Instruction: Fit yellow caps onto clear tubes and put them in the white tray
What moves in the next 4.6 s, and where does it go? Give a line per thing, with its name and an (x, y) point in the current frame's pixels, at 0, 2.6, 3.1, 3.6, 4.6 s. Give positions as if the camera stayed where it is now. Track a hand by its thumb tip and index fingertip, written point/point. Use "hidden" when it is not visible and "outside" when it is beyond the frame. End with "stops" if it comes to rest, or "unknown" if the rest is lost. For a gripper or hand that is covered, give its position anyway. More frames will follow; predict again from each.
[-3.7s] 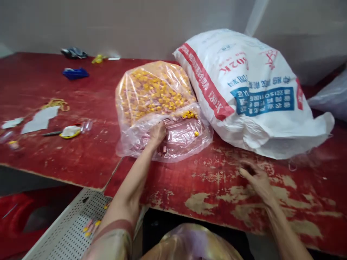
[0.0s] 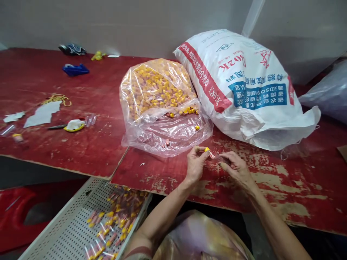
yellow cap with pink tip: hidden hidden (178, 134) (199, 158) (224, 168)
left hand: (211, 150)/(207, 150) (172, 118)/(176, 116) (180, 134)/(177, 134) (201, 159)/(198, 157) (223, 165)/(227, 175)

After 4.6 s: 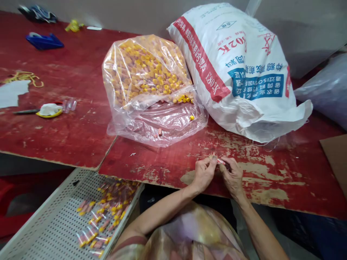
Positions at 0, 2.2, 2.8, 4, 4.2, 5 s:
clear tube: hidden (255, 143) (215, 151) (216, 153) (217, 147) (213, 159)
yellow cap with pink tip: hidden hidden hidden hidden (179, 109) (205, 157)
left hand: (217, 156)/(220, 167) (173, 106)/(173, 104) (167, 107)/(165, 106) (180, 103)/(182, 103) (179, 110)/(181, 108) (207, 157)/(202, 157)
right hand: (223, 164)/(223, 159) (255, 142)/(258, 140) (218, 152)/(217, 150) (213, 153)/(213, 143) (216, 151)/(213, 144) (210, 162)/(209, 156)

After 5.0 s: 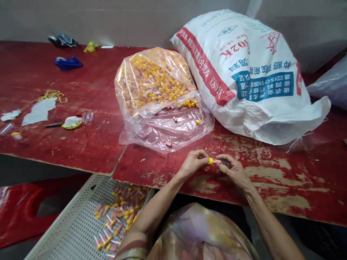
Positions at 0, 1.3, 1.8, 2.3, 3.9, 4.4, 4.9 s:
left hand: (214, 161)/(209, 161) (126, 204)/(122, 215) (158, 123)/(160, 122) (160, 118)/(164, 115) (188, 146)/(200, 158) (124, 205)/(122, 210) (166, 121)/(168, 119)
right hand: (217, 166)/(216, 159) (263, 126)/(266, 126) unknown

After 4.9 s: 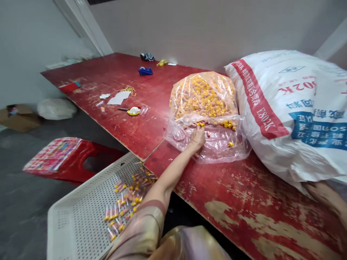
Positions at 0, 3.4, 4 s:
yellow cap with pink tip: hidden (206, 147) (246, 189)
left hand: (203, 133)/(204, 132) (210, 149)/(207, 146) (247, 192)/(244, 193)
right hand: (295, 175)/(303, 182) (321, 178)/(322, 179) (256, 203)/(254, 189)

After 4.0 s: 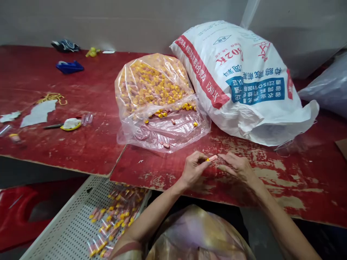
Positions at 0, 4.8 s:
left hand: (211, 161)/(210, 163) (132, 233)/(131, 227)

